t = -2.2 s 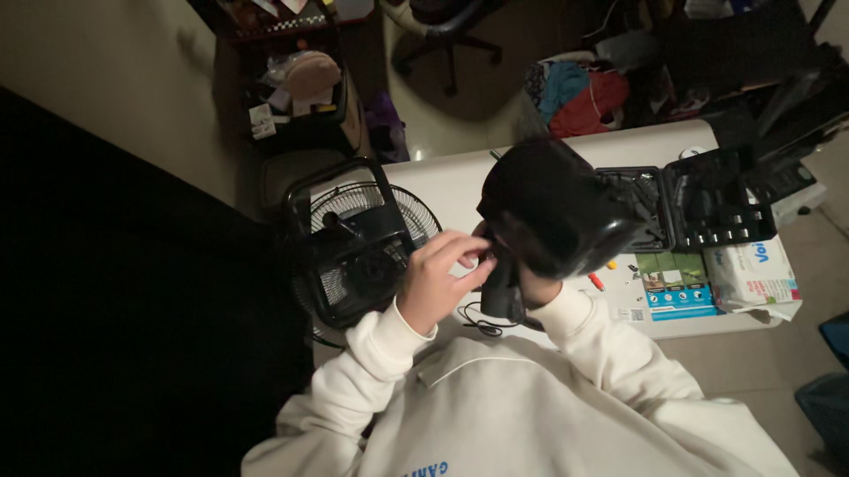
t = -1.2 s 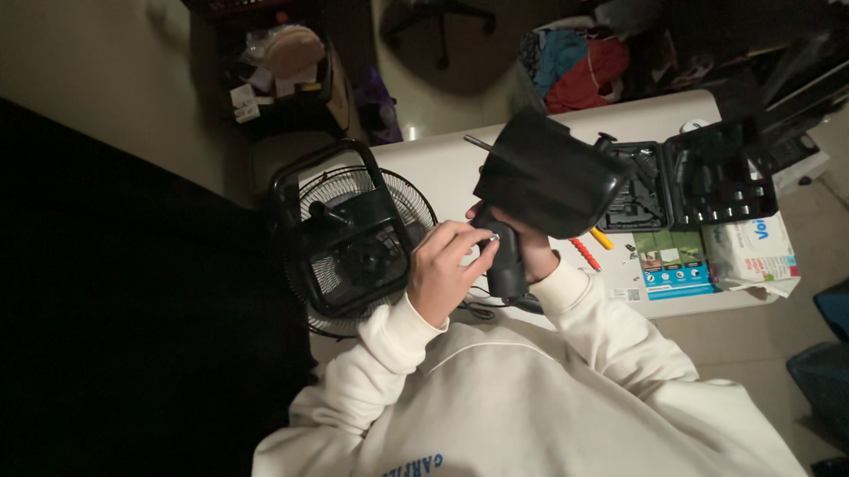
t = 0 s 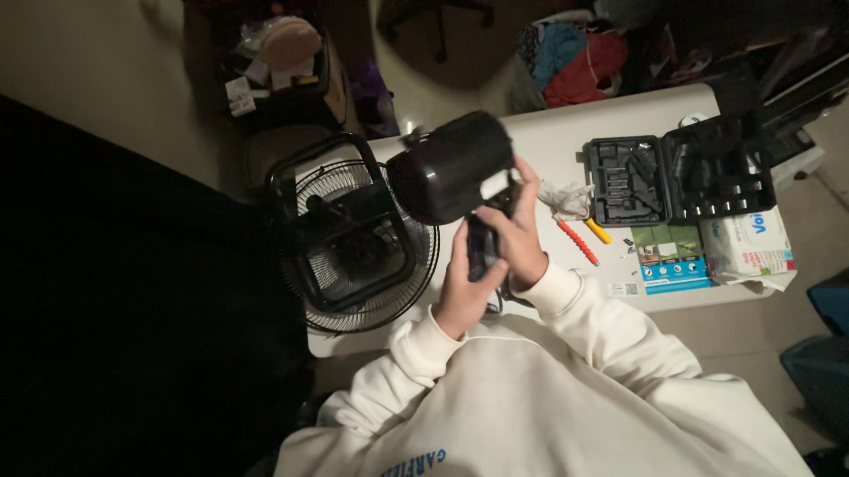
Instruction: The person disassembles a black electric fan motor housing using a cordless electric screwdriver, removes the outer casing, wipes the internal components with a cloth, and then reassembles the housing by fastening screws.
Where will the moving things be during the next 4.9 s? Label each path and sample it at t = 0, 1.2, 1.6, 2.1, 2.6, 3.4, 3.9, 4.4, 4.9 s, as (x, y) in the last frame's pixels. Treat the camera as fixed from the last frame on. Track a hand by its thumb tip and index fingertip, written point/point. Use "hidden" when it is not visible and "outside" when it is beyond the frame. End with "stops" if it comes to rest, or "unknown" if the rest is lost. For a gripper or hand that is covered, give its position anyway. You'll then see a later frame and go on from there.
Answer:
black fan motor housing: (454, 172) (485, 196) (459, 216) (461, 221) (462, 222) (458, 220) (468, 221) stops
black cordless screwdriver with orange button: hidden (528, 284) (529, 265) (525, 260) (520, 261) (516, 260) (524, 253) stops
left hand: (504, 265)/(476, 216) (493, 254)/(487, 222) (482, 263)/(463, 233) (481, 270)/(462, 239) stops
right hand: (485, 215)/(511, 161) (537, 321)/(540, 294) (546, 298)/(536, 284) (543, 291)/(533, 280) (540, 288)/(529, 276) (538, 287)/(533, 277) (524, 271)/(528, 276) stops

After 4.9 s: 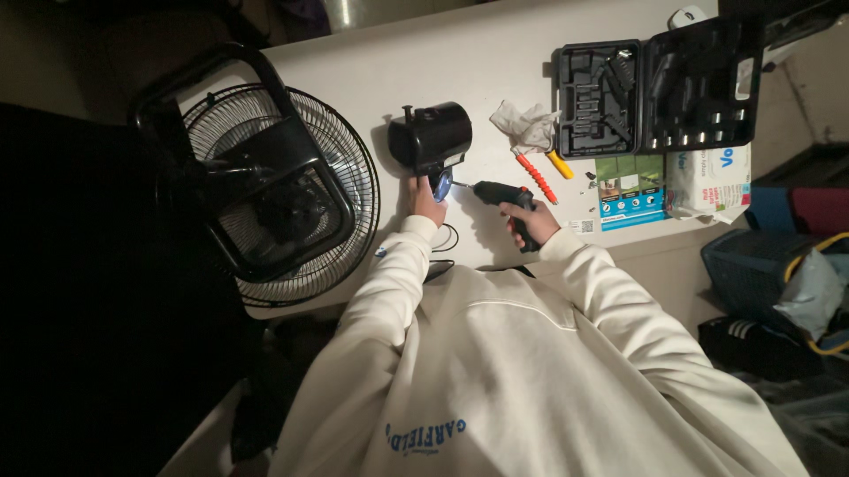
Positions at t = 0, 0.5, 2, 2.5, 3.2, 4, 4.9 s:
black fan motor housing: (432, 139) (428, 143) (430, 145) (425, 144) (447, 142) (460, 145) (493, 162)
black cordless screwdriver with orange button: (504, 196) (499, 199) (500, 201) (501, 201) (518, 207) (524, 211) (537, 208)
left hand: (444, 201)/(424, 166) (443, 201)/(424, 172) (444, 201)/(427, 172) (451, 187)/(430, 167) (463, 187)/(442, 159) (458, 193)/(436, 162) (464, 207)/(450, 174)
right hand: (503, 205)/(505, 215) (499, 221)/(502, 220) (502, 224)/(509, 222) (503, 224)/(508, 223) (510, 225)/(511, 223) (510, 232)/(515, 225) (457, 188)/(458, 186)

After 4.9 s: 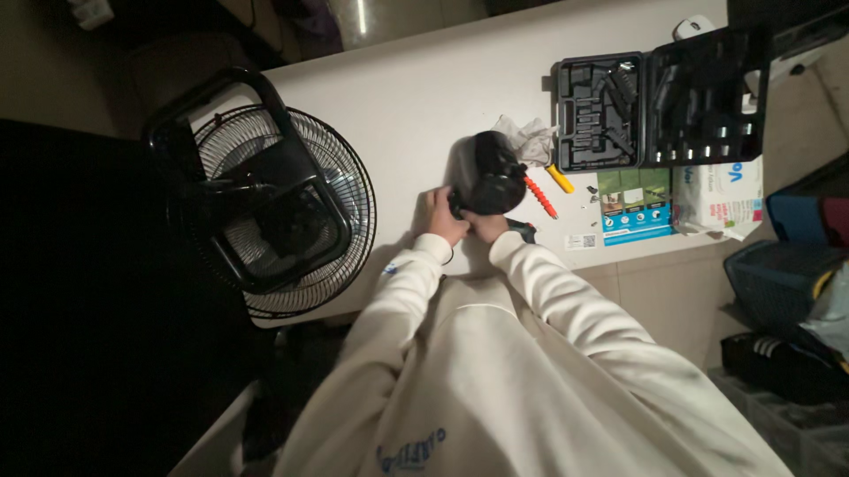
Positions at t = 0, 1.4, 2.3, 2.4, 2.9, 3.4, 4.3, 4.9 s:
black fan motor housing: (491, 175) (493, 172) (484, 171) (481, 172) (455, 161) (453, 149) (432, 168) (477, 137)
left hand: (464, 217)/(450, 186) (459, 196)/(455, 192) (458, 190)/(452, 182) (457, 191)/(452, 183) (462, 187)/(458, 181) (464, 184)/(460, 173) (463, 181)/(454, 172) (460, 192)/(454, 184)
right hand: (453, 202)/(455, 198) (465, 208)/(466, 203) (457, 214)/(459, 201) (453, 217)/(456, 201) (445, 209)/(461, 177) (453, 205)/(454, 190) (448, 209)/(467, 169) (460, 214)/(454, 186)

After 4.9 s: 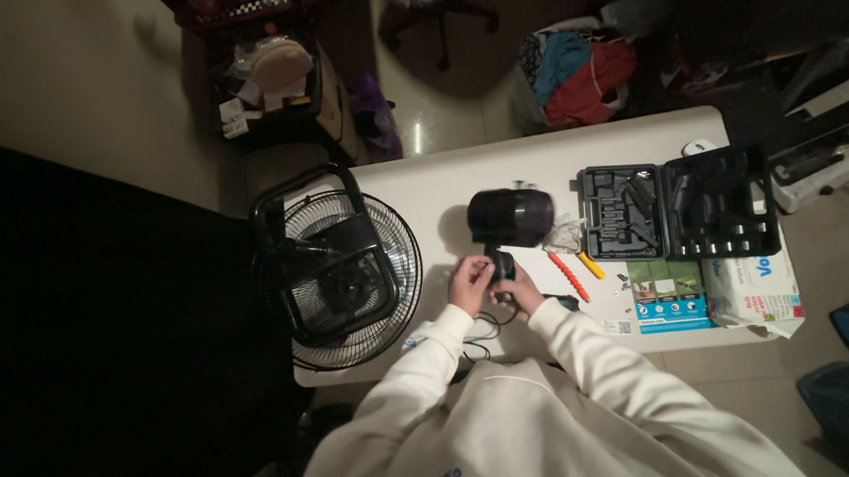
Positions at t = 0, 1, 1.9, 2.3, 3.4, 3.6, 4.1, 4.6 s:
black fan motor housing: (508, 221) (554, 239) (528, 209) (543, 224) (519, 229) (513, 234) (511, 230) (557, 247)
left hand: (493, 266)/(488, 260) (513, 278)/(474, 202) (469, 308)/(487, 235) (521, 304)/(519, 267) (503, 330)/(481, 266) (499, 330)/(475, 269) (494, 340)/(478, 281) (526, 361)/(485, 290)
right hand: (493, 286)/(488, 263) (526, 364)/(494, 347) (519, 336)/(543, 288) (509, 321)/(525, 279) (510, 345)/(512, 330) (500, 353)/(502, 336) (564, 319)/(558, 318) (656, 257)/(587, 210)

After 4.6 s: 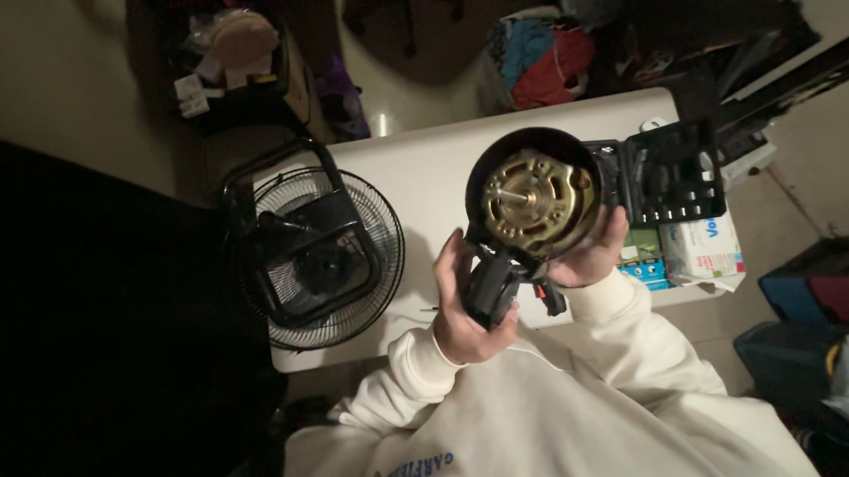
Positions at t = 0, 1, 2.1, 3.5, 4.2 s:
black fan motor housing: (533, 199) (548, 196) (540, 176) (526, 195) (423, 213)
black cordless screwdriver with orange button: (548, 293) (548, 293) (548, 293) (548, 293) (533, 277)
left hand: (509, 307)/(468, 239) (527, 299)/(488, 260) (500, 267)/(472, 233) (471, 265)/(480, 253) (404, 258)/(446, 252)
right hand: (624, 204)/(559, 167) (611, 174)/(548, 145) (622, 188)/(574, 148) (597, 223)/(581, 162) (528, 292)/(548, 269)

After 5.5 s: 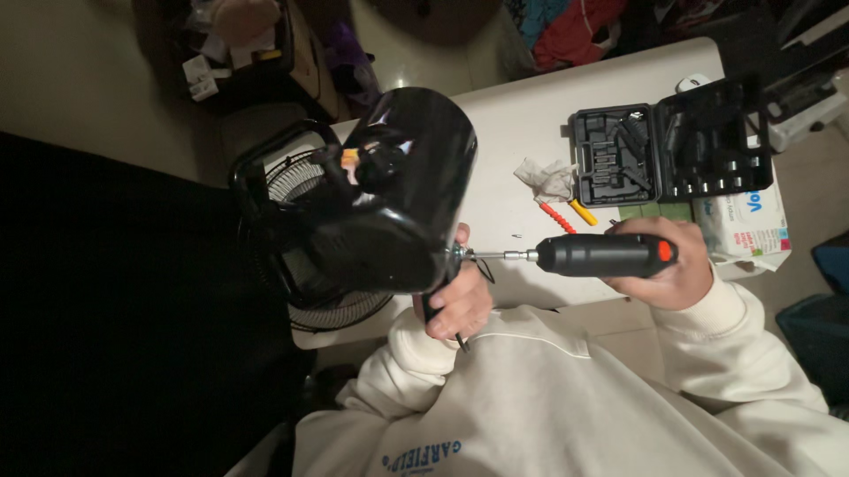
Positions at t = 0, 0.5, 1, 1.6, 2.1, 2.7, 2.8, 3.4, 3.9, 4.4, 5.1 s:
black fan motor housing: (398, 191) (400, 194) (410, 200) (404, 192) (418, 228) (406, 208) (406, 211) (412, 210) (413, 211) (412, 213) (431, 202)
left hand: (427, 253)/(458, 239) (428, 256)/(458, 245) (422, 270)/(439, 300) (417, 269)/(435, 295) (414, 271)/(448, 279) (421, 282)/(439, 308) (407, 271)/(437, 296) (418, 284)/(438, 313) (405, 279)/(431, 305) (409, 277)/(435, 305) (419, 284)/(444, 311)
right hand: (603, 269)/(615, 235) (615, 281)/(621, 231) (612, 273)/(616, 242) (595, 288)/(609, 242) (613, 285)/(621, 245) (611, 286)/(625, 249) (610, 288)/(623, 247) (617, 291)/(629, 244) (618, 293)/(630, 244) (617, 293)/(630, 247) (618, 290)/(622, 244)

